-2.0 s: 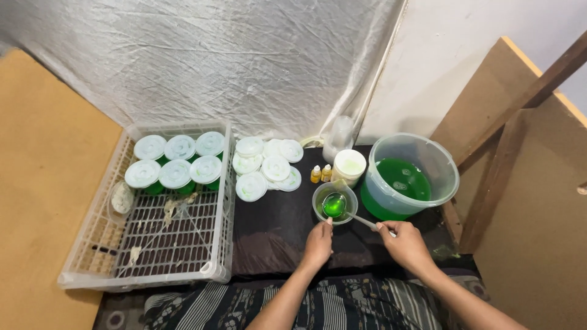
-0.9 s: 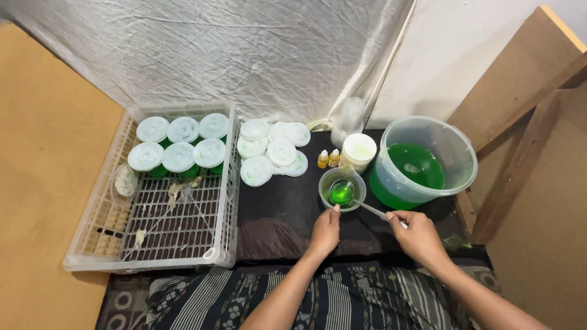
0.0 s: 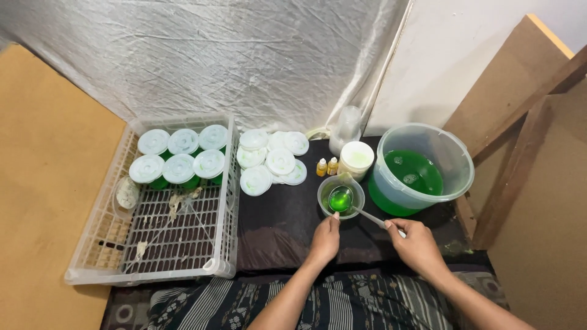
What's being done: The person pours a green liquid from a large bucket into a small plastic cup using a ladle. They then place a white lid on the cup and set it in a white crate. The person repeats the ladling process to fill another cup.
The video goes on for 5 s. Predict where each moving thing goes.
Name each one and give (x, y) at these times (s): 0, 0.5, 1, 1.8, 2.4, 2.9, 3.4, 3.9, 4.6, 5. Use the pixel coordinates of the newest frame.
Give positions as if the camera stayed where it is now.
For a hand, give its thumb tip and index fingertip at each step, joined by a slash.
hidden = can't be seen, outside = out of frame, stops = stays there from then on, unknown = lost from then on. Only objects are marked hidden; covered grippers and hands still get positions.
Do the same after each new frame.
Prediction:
right hand: (389, 223)/(383, 228) (388, 224)/(382, 229) (386, 225)/(383, 229) (384, 228)/(380, 230) (384, 230)/(380, 232) (383, 233)/(379, 231) (383, 234)/(379, 232) (381, 236)/(380, 230) (380, 238)/(379, 232) (379, 241)/(379, 232)

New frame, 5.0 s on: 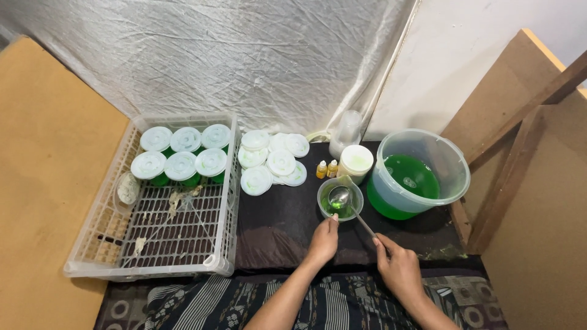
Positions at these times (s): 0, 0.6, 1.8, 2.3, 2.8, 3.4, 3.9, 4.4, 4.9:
metal ladle: (352, 208) (352, 208) (425, 167) (411, 183) (422, 157) (366, 188) (357, 212) stops
right hand: (377, 244)/(376, 235) (371, 256)/(368, 235) (460, 177)/(459, 177) (441, 178)/(441, 183) (473, 146)/(472, 159) (409, 171)/(403, 185) (387, 208)/(384, 211) (385, 217)/(383, 218) (385, 221)/(382, 223)

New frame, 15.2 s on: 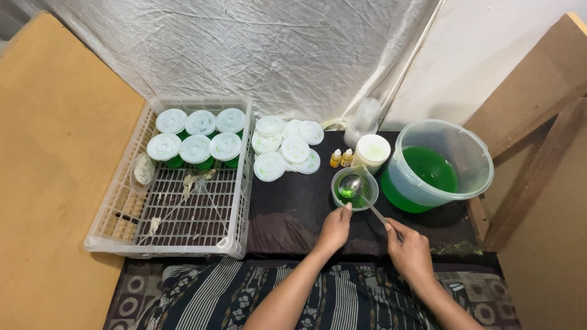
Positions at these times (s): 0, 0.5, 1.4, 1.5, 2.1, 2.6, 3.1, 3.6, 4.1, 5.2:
metal ladle: (363, 197) (363, 198) (370, 194) (375, 187) (451, 161) (432, 176) (455, 156) (428, 160) (375, 193) (368, 205)
right hand: (389, 227)/(385, 220) (388, 229)/(384, 220) (400, 231)/(393, 217) (415, 217)/(410, 210) (485, 166)/(489, 164) (471, 168)/(472, 172) (510, 148)/(516, 155) (490, 142)/(491, 152) (411, 182)/(411, 189) (399, 215)/(396, 215)

